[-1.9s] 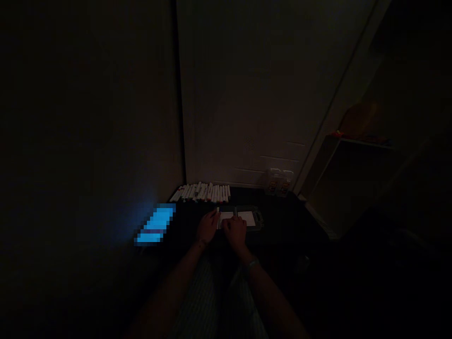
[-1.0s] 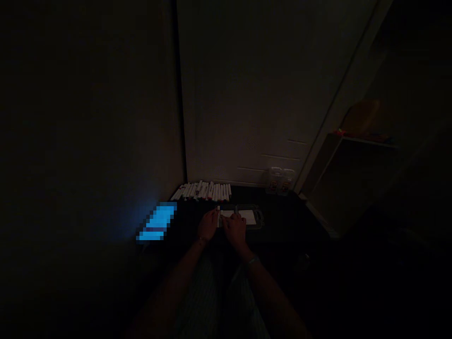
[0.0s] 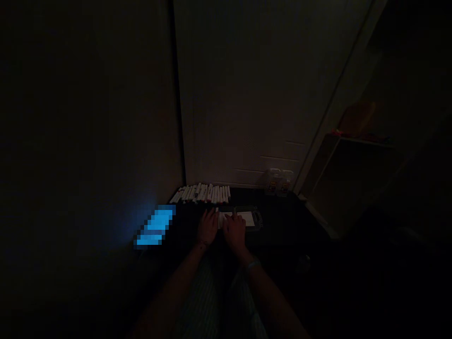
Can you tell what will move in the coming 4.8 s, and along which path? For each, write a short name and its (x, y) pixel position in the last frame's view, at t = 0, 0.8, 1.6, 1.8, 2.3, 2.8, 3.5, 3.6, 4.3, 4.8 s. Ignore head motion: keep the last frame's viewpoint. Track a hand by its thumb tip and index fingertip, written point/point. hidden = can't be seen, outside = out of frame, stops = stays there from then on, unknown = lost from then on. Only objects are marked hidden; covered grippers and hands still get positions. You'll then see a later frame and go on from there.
left hand: (217, 219)/(220, 213) (212, 220)/(212, 213) (213, 225)/(216, 217) (216, 227)/(217, 217) (217, 227)/(217, 215) (218, 227)/(217, 215) (217, 227)/(218, 215) (215, 227)/(218, 216) (220, 235)/(219, 218) (219, 235)/(220, 218)
right hand: (226, 222)/(226, 216) (223, 226)/(222, 225) (223, 227)/(220, 223) (223, 226)/(221, 222) (223, 228)/(218, 216) stops

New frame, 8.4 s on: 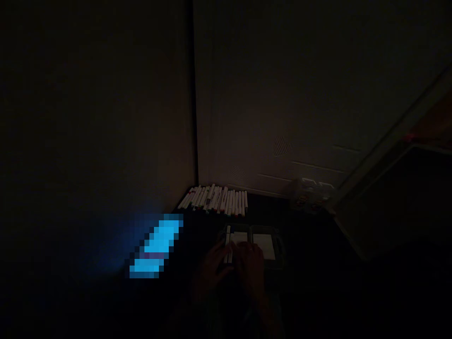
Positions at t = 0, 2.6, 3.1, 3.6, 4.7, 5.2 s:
white marker: (227, 244) (245, 264) stops
white marker with red band: hidden (192, 192) (245, 202) (239, 242) hidden (258, 243)
left hand: (229, 267)/(233, 247) (202, 194)/(197, 193) (238, 208)/(239, 209) unknown
right hand: (240, 257)/(233, 243) (243, 255)/(235, 250) (242, 256)/(237, 250) (251, 253)/(244, 247) (262, 240)/(256, 240) (267, 243)/(257, 244)

